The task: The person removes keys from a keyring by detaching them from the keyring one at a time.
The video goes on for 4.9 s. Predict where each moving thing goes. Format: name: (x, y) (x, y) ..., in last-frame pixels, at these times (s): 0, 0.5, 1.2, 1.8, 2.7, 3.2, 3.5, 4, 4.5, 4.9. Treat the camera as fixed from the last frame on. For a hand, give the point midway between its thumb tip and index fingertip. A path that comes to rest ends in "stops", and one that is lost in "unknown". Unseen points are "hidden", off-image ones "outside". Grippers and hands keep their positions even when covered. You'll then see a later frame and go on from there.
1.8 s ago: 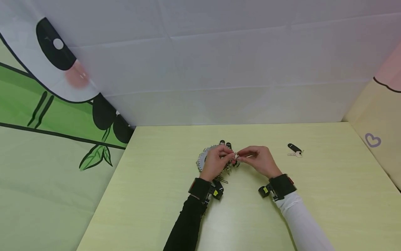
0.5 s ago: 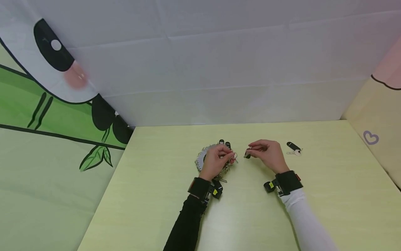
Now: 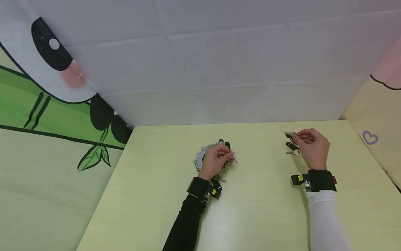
round metal key organizer disc with rings: (212, 160) (213, 157) (216, 152) (218, 150) (223, 153) (217, 156) (215, 155) (214, 155) (215, 151) (217, 151)
key with black label tag: (290, 135) (312, 138) (303, 149) stops
key with black label tag: hidden hidden hidden hidden (221, 182) (219, 194) (217, 194) (217, 183) (238, 170) (237, 165)
key with black label tag: hidden hidden hidden hidden (218, 177) (207, 183) stops
left hand: (226, 155) (228, 151) (230, 147) (230, 144) (225, 160) (222, 160) (221, 158) (219, 155) (220, 153) (229, 162)
right hand: (287, 135) (305, 139) (245, 142) (228, 149) (237, 146) (217, 180) (215, 189) (214, 184) (229, 166) (230, 157)

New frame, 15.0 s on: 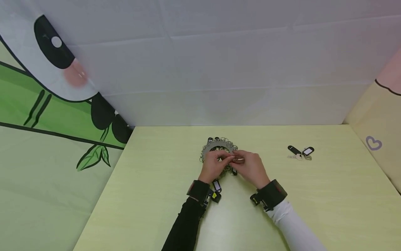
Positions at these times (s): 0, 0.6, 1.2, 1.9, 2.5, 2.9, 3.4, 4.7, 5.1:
key with black label tag: (234, 169) (231, 171) (230, 168) (231, 169) (233, 168) (234, 167) (236, 166) (270, 147) (283, 151)
right hand: (225, 158) (222, 161) (223, 161) (224, 161) (225, 159) (226, 159) (227, 157) (267, 143) (278, 147)

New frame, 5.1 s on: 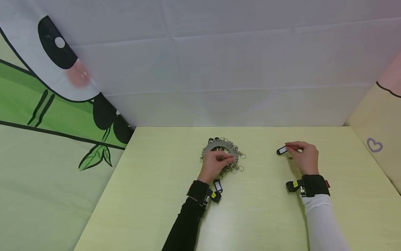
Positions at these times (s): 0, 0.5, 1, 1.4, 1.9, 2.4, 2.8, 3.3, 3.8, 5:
key with black label tag: (218, 186) (218, 186) (218, 186) (218, 186) (222, 184) (229, 180) (235, 175) (250, 164) (252, 170) (242, 163)
left hand: (228, 159) (228, 160) (230, 165) (215, 166) (219, 168) (221, 168) (221, 167) (225, 162) (236, 166) (234, 160)
right hand: (279, 146) (278, 155) (257, 149) (222, 174) (218, 184) (226, 179) (232, 175) (241, 162) (239, 164) (234, 157)

